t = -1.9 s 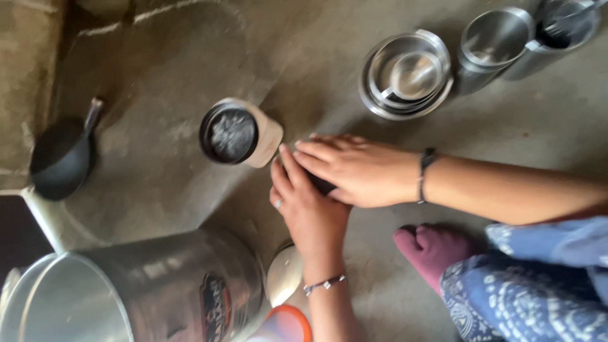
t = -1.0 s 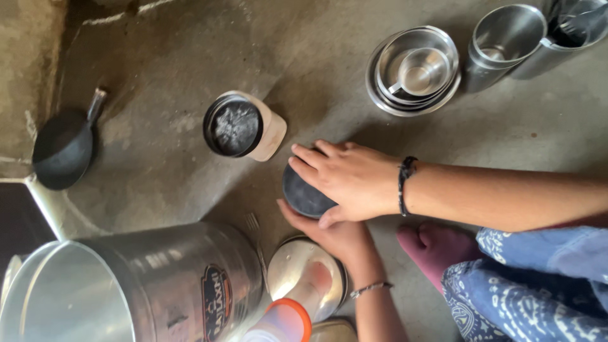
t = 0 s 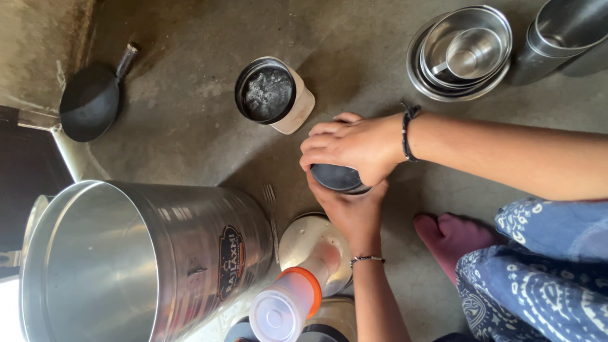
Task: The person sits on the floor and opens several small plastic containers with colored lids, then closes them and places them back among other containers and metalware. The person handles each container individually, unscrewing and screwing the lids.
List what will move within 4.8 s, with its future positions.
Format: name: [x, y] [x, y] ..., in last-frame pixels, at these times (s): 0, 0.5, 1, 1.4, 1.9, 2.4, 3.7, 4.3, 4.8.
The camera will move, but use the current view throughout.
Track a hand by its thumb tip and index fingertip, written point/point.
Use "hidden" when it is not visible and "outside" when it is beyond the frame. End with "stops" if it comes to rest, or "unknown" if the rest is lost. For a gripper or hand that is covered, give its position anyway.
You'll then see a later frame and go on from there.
plain dark grey lid: [338, 163] [336, 165] [339, 166] [339, 166] [342, 163] [344, 165] [345, 162] [341, 166] [340, 181]
large plastic jar: [348, 185] [346, 189] [343, 193] hidden hidden hidden hidden hidden [343, 205]
left hand: [385, 176]/[313, 157] [382, 178]/[312, 159] [372, 178]/[308, 162] [369, 176]/[308, 163] [368, 178]/[304, 164] [376, 188]/[307, 164] [369, 180]/[302, 169] [364, 178]/[301, 169] [359, 208]/[304, 176]
right hand: [365, 173]/[308, 170] [338, 203]/[330, 137] [360, 200]/[311, 160] [327, 207]/[322, 139] [347, 206]/[301, 166] [335, 214]/[305, 161] [338, 209]/[304, 164] [334, 211]/[302, 164] [364, 213]/[309, 169]

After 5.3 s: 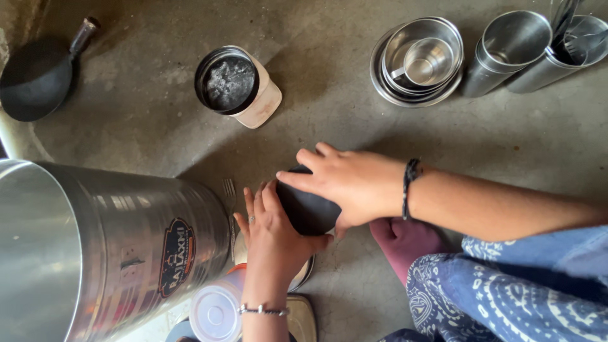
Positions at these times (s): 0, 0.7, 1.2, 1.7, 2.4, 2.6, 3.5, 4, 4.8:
plain dark grey lid: [309, 200] [308, 212] [335, 206] stops
black lid with lettering: [227, 82] [227, 82] [227, 82] [227, 82] [227, 82] [220, 65] [213, 51] [224, 43] [245, 71]
left hand: [329, 243]/[269, 177] [300, 246]/[272, 174] [336, 182]/[291, 124] [382, 125]/[340, 41] [263, 77]/[214, 21] [263, 82]/[224, 38] [231, 64]/[219, 77] [184, 64]/[201, 60] [213, 72]/[214, 68]
right hand: [344, 230]/[278, 174] [348, 245]/[283, 177] [357, 186]/[307, 131] [403, 129]/[364, 17] [358, 91]/outside [325, 107]/[264, 41] [286, 103]/[222, 47] [287, 109]/[238, 62] [305, 115]/[257, 86]

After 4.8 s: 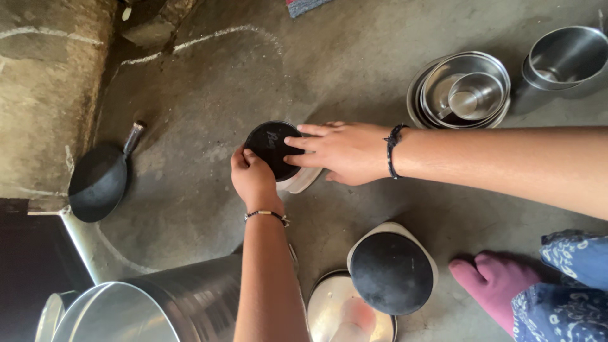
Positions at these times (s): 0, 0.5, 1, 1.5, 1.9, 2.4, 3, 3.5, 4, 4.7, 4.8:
black lid with lettering: [275, 151] [280, 156] [298, 172] [306, 173] [304, 174] [308, 175] [316, 183] [330, 157] [336, 161] [330, 177] [330, 176]
small plastic jar: [295, 172] [300, 176] [309, 191] [313, 194] [312, 196] [315, 197] [322, 201] [328, 186] [332, 188] [331, 195] [331, 195]
left hand: [246, 149]/[246, 144] [254, 162]/[254, 159] [280, 162]/[275, 184] [285, 166]/[284, 184] [277, 170]/[281, 161] [276, 170]/[281, 157] [287, 169]/[295, 167] [336, 201]/[298, 151] [360, 198]/[307, 151] [355, 209]/[308, 161] [355, 208]/[305, 160]
right hand: [332, 179]/[286, 161] [333, 184]/[289, 164] [325, 205]/[298, 166] [325, 210]/[285, 161] [320, 213]/[283, 163] [321, 215]/[284, 163] [320, 218]/[306, 162] [323, 193]/[338, 137] [331, 200]/[325, 126] [355, 207]/[296, 185] [360, 205]/[295, 187]

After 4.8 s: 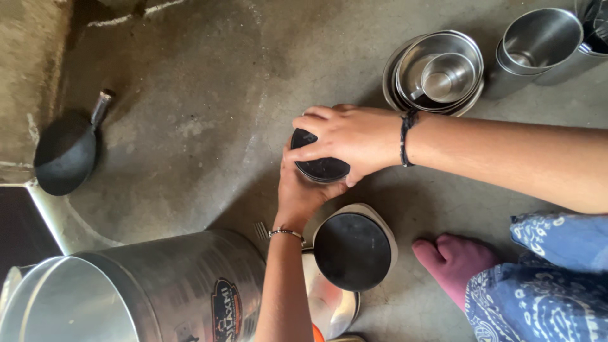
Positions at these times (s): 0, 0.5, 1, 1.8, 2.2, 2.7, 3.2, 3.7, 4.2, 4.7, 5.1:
black lid with lettering: [321, 151] [320, 155] [322, 152] [319, 149] [317, 151] [316, 147] [318, 147] [320, 147] [323, 138] [319, 139] [318, 138]
left hand: [348, 184]/[296, 134] [352, 186]/[308, 137] [352, 185]/[307, 139] [349, 184]/[305, 135] [348, 183]/[305, 136] [351, 180]/[294, 132] [339, 169]/[294, 133] [351, 177]/[301, 136] [355, 166]/[305, 137] [356, 170]/[298, 136] [352, 173]/[295, 132]
right hand: [353, 181]/[285, 164] [353, 182]/[286, 174] [355, 185]/[292, 179] [336, 192]/[295, 172] [330, 198]/[291, 176] [312, 197]/[289, 160] [310, 186]/[289, 135] [336, 188]/[296, 163] [321, 177]/[296, 141] [330, 175]/[293, 131] [333, 176]/[291, 135]

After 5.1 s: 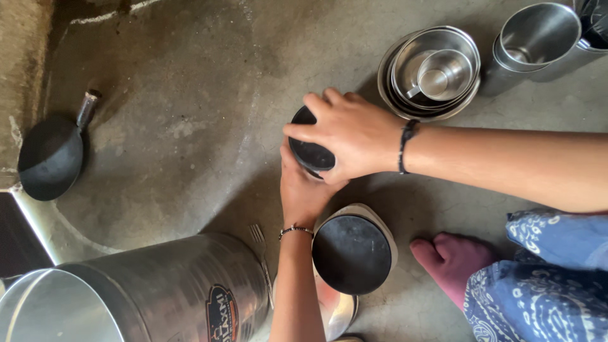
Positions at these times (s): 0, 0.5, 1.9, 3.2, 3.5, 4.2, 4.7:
black lid with lettering: [316, 138] [318, 63] [302, 115] [328, 140] stops
small plastic jar: [318, 166] [315, 118] [290, 169] [329, 163] [331, 171] stops
left hand: [350, 175]/[292, 132] [282, 129]/[274, 100] [245, 139]/[295, 122] [301, 130]/[298, 129] [300, 130]/[298, 127] [296, 128]/[300, 124] [297, 117]/[297, 129]
right hand: [331, 177]/[289, 133] [303, 121]/[291, 22] [329, 181]/[258, 156] [335, 193]/[292, 123] [346, 185]/[301, 109] [339, 188]/[310, 111] [345, 191]/[309, 115]

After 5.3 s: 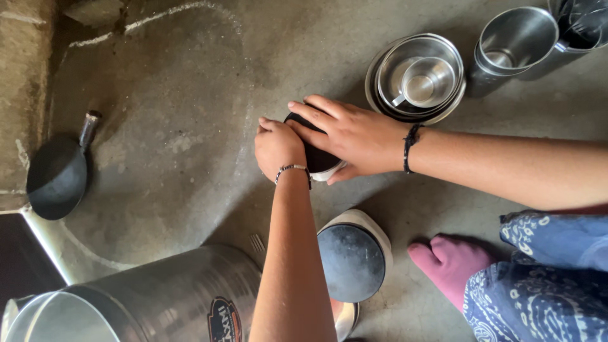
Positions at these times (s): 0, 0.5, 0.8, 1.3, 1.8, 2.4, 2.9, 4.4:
plain dark grey lid: [348, 263] [348, 263] [348, 263] [348, 263] [348, 263] [342, 255] [323, 216] [266, 168]
large plastic jar: [356, 249] [356, 249] [356, 249] [356, 249] [356, 249] [352, 257] [336, 221] [288, 177]
black lid with lettering: [313, 142] [315, 141] [316, 140] [331, 124] [315, 117] stops
small plastic jar: [321, 167] [322, 170] [322, 168] [330, 156] [339, 139] stops
left hand: [261, 117]/[272, 123] [260, 117]/[265, 122] [255, 114]/[260, 123] [269, 131]/[270, 120] [309, 210]/[302, 190] [315, 236]/[305, 223] [294, 197]/[289, 187] [312, 179]/[251, 154]
right hand: [333, 185]/[290, 125] [335, 188]/[294, 129] [337, 187]/[296, 130] [349, 154]/[302, 123] [356, 243]/[311, 200] [373, 289]/[308, 225] [347, 252]/[295, 188] [319, 164]/[269, 142]

